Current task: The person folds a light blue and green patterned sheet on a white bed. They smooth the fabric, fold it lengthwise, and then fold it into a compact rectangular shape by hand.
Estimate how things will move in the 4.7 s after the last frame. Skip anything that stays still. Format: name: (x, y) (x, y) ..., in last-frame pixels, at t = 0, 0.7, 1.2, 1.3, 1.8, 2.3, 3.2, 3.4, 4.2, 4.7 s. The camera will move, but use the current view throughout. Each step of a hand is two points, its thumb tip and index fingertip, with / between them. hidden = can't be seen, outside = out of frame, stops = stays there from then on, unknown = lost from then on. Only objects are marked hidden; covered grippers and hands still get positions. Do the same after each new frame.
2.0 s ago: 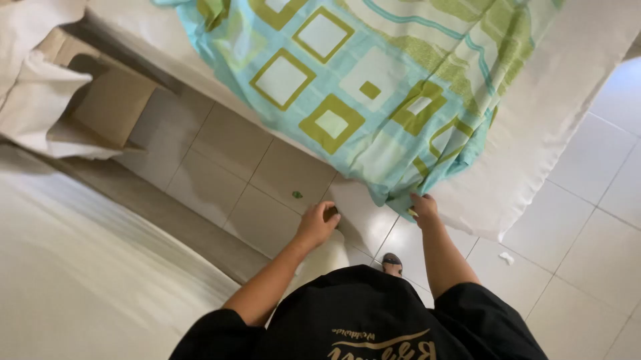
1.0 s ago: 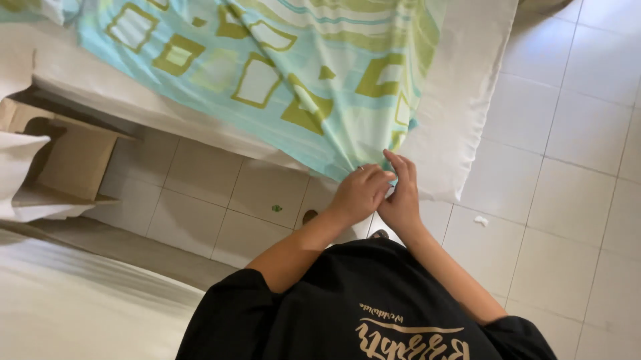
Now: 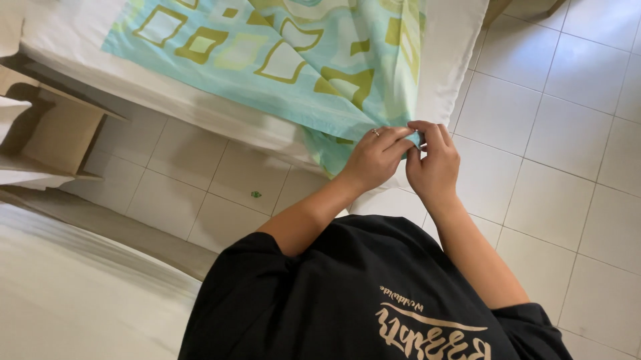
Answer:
blue and green patterned sheet: (301, 60) (291, 0) (328, 43) (331, 58) (338, 65) (301, 33) outside outside (353, 28) (349, 27)
left hand: (406, 152)/(410, 147) (379, 136)/(370, 129) (302, 161)/(302, 151) (300, 163)/(301, 151) (311, 163)/(317, 149) (314, 144)/(317, 133) (291, 103)/(301, 85) (279, 74)/(277, 56) (343, 125)/(343, 115) (360, 159)/(360, 147)
right hand: (417, 146)/(416, 123) (440, 112)/(431, 96) (526, 192)/(539, 180) (533, 204)/(545, 193) (418, 171)/(422, 160) (333, 142)/(322, 113) (317, 99)/(314, 81) (329, 106)/(330, 97) (454, 172)/(473, 167) (360, 163)/(369, 145)

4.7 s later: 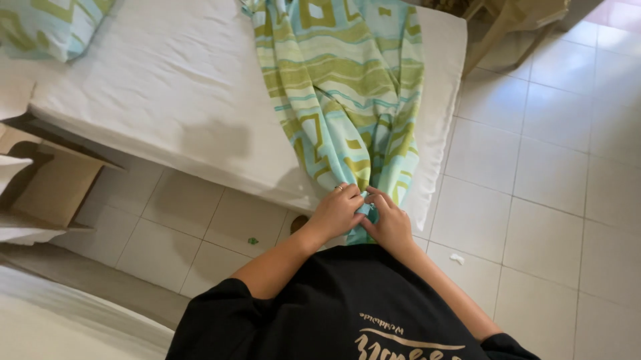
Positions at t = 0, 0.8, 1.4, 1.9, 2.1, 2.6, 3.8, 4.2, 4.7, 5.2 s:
blue and green patterned sheet: (346, 100) (310, 74) (295, 64) (287, 59) (284, 66) (300, 95) (298, 61) (292, 53) (280, 45) (273, 43)
left hand: (361, 215)/(361, 204) (304, 165)/(297, 160) (272, 144)/(276, 134) (307, 162)/(308, 147) (314, 172)/(313, 150) (319, 240)/(324, 213) (324, 165)/(329, 144) (315, 158)/(320, 151) (294, 143)/(291, 138) (285, 134)/(292, 125)
right hand: (361, 219)/(369, 203) (315, 167)/(313, 155) (348, 134)/(350, 122) (329, 146)/(331, 139) (322, 154)/(317, 145) (323, 241)/(322, 228) (343, 167)/(345, 159) (327, 160)/(326, 150) (307, 146)/(299, 139) (306, 134)/(293, 128)

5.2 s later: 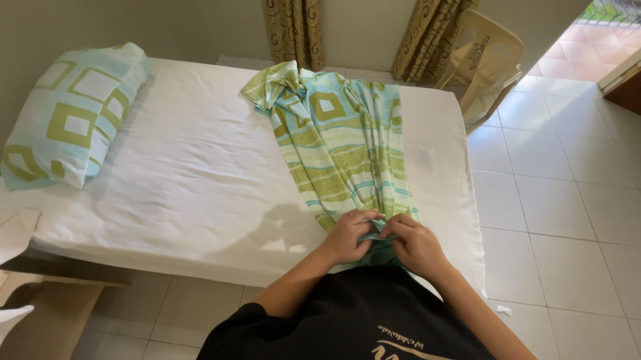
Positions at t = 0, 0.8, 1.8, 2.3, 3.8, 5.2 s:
blue and green patterned sheet: (346, 155) (356, 163) (377, 198) (365, 169) (346, 155) (366, 145)
left hand: (369, 240)/(376, 230) (403, 253)/(404, 246) (392, 313)/(401, 306) (394, 264)/(395, 245) (386, 244)/(381, 234) (409, 228)/(407, 221)
right hand: (400, 240)/(385, 236) (432, 270)/(427, 254) (463, 336)/(460, 337) (432, 259)/(426, 260) (395, 241)/(386, 228) (415, 230)/(414, 224)

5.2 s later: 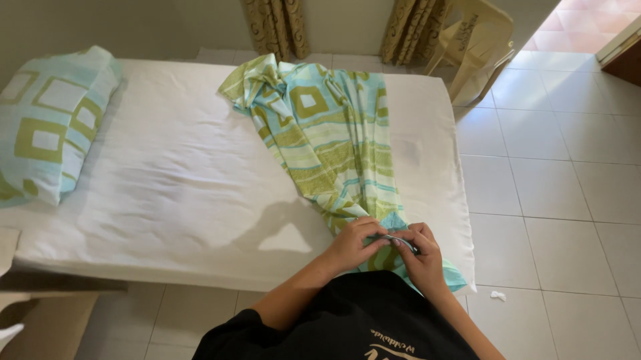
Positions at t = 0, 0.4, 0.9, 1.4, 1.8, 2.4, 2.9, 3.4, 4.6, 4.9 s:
blue and green patterned sheet: (339, 155) (335, 160) (339, 152) (338, 154) (334, 159) (334, 168) (345, 183) (363, 213) (382, 245) (373, 233)
left hand: (387, 242)/(385, 234) (382, 249)/(386, 243) (413, 238)/(411, 232) (417, 240)/(411, 230) (396, 259)/(397, 243) (368, 263)/(360, 253) (381, 277)/(387, 271) (436, 341)/(440, 337) (364, 266)/(373, 254) (349, 258)/(358, 246)
right hand: (395, 242)/(393, 236) (402, 241)/(408, 225) (445, 232)/(446, 233) (426, 238)/(424, 229) (407, 255)/(402, 246) (381, 265)/(377, 258) (410, 296)/(406, 289) outside outside outside

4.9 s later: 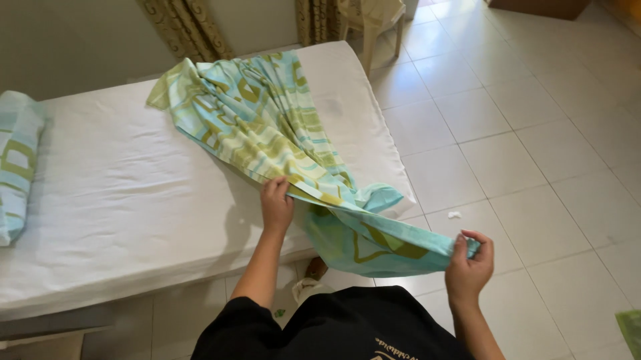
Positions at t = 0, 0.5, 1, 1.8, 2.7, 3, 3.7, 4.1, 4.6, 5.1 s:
blue and green patterned sheet: (290, 160) (257, 132) (237, 116) (252, 115) (264, 117) (268, 120) (257, 121) (260, 133) (280, 145) (275, 147)
left hand: (285, 194)/(289, 180) (305, 195)/(310, 185) (301, 178)/(306, 166) (341, 195)/(344, 187) (271, 145)/(276, 138) (273, 147)/(276, 143) (332, 196)/(343, 177) (331, 203)/(335, 191) (296, 191)/(300, 184) (344, 209)/(349, 196)
right hand: (458, 236)/(461, 233) (337, 204)/(341, 192) (304, 183)/(314, 169) (357, 201)/(360, 186) (368, 176)/(377, 160) (384, 173)/(392, 162) (341, 193)/(346, 181) (355, 199)/(353, 194) (381, 210)/(381, 206) (353, 214)/(361, 200)

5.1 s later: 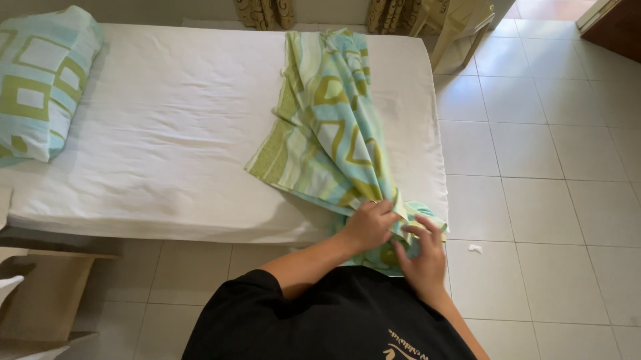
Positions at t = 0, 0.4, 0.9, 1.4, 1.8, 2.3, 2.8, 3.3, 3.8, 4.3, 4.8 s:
blue and green patterned sheet: (335, 145) (334, 139) (331, 135) (341, 134) (381, 152) (379, 134) (372, 130) (385, 127) (396, 129) (387, 119) (385, 111)
left hand: (389, 229)/(399, 218) (385, 231)/(393, 219) (374, 221)/(381, 209) (339, 187)/(350, 169) (317, 147)/(320, 135) (378, 193)/(386, 187) (324, 142)/(329, 129) (354, 117)/(361, 112) (402, 92)/(401, 93) (434, 118)/(430, 110) (448, 148)/(453, 140)
right hand: (399, 240)/(413, 228) (393, 226)/(402, 217) (393, 218)/(393, 199) (422, 216)/(421, 206) (523, 247)/(533, 237) (384, 200)/(394, 186) (441, 168)/(444, 164) (487, 169)/(491, 172) (503, 184)/(509, 187) (516, 181)/(528, 177) (468, 157)/(475, 144)

